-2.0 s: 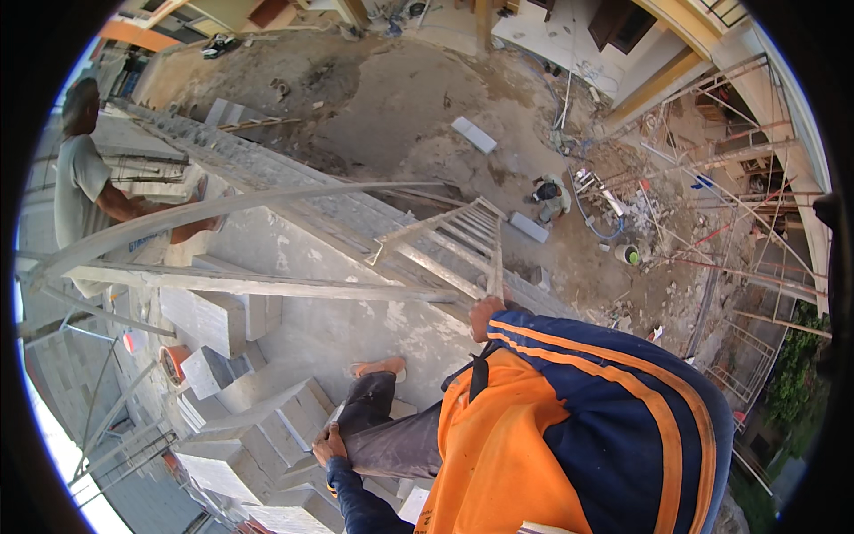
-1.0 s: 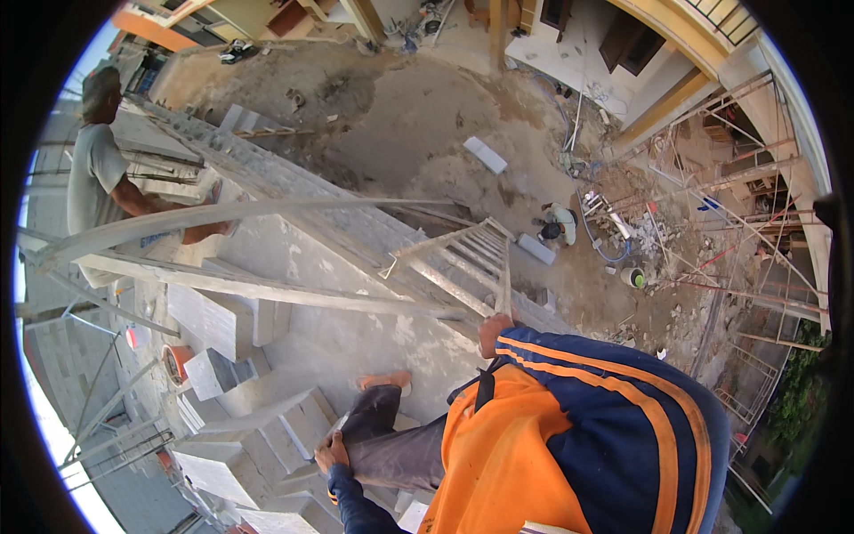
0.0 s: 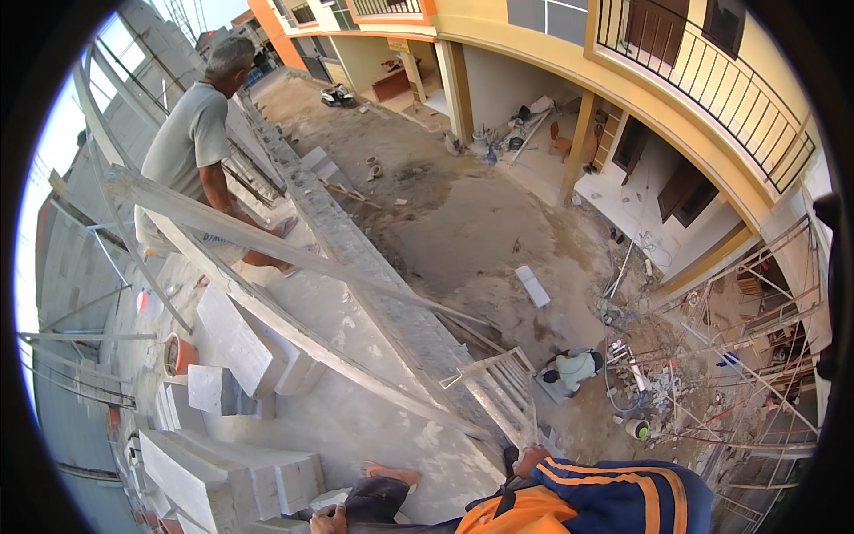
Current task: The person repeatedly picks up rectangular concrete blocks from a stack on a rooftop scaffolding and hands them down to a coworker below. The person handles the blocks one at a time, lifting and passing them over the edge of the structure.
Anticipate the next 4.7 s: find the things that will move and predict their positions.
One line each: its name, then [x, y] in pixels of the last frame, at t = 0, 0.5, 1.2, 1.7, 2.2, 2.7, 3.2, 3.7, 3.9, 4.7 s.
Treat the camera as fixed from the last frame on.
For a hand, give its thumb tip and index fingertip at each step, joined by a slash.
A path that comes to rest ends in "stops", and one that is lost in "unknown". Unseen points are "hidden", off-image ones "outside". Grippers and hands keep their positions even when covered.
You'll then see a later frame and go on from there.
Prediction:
left hand: [342, 507]/[336, 508] [345, 508]/[340, 510] [344, 495]/[337, 499] [345, 490]/[338, 492] [340, 490]/[332, 492] stops

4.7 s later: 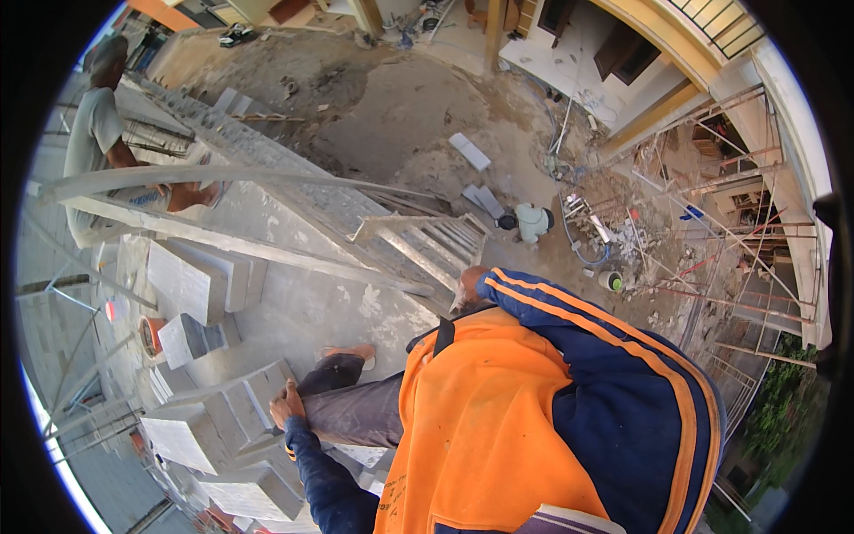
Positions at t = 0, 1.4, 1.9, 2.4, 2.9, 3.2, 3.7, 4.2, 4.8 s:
right hand: [462, 305]/[469, 293] [452, 322]/[463, 288] [468, 312]/[477, 287] [481, 292]/[485, 276] [462, 287]/[474, 274] [456, 279]/[466, 264] [474, 287]/[483, 269] [465, 302]/[476, 282] [459, 306]/[471, 288]

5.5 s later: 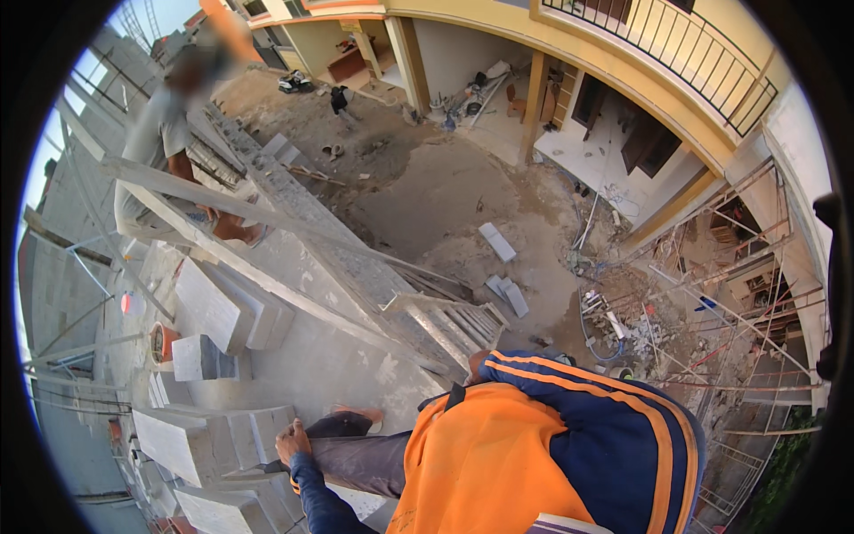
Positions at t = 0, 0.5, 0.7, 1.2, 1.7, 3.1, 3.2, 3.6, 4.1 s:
right hand: [469, 387]/[480, 373] [466, 381]/[477, 370] [466, 381]/[477, 370] [465, 383]/[476, 372] [468, 384]/[480, 371] [480, 369]/[492, 352] stops

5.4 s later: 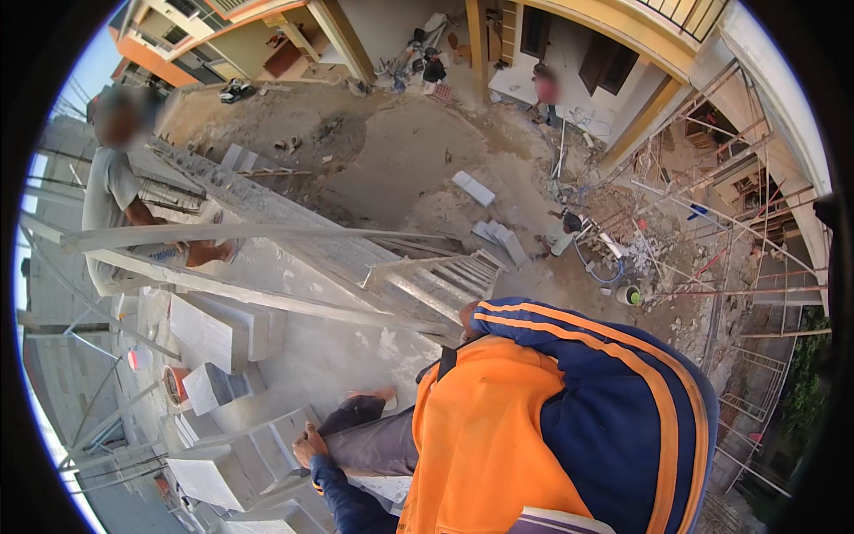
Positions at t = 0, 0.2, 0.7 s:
right hand: [469, 339]/[474, 329] [470, 341]/[479, 323] [475, 323]/[483, 302]

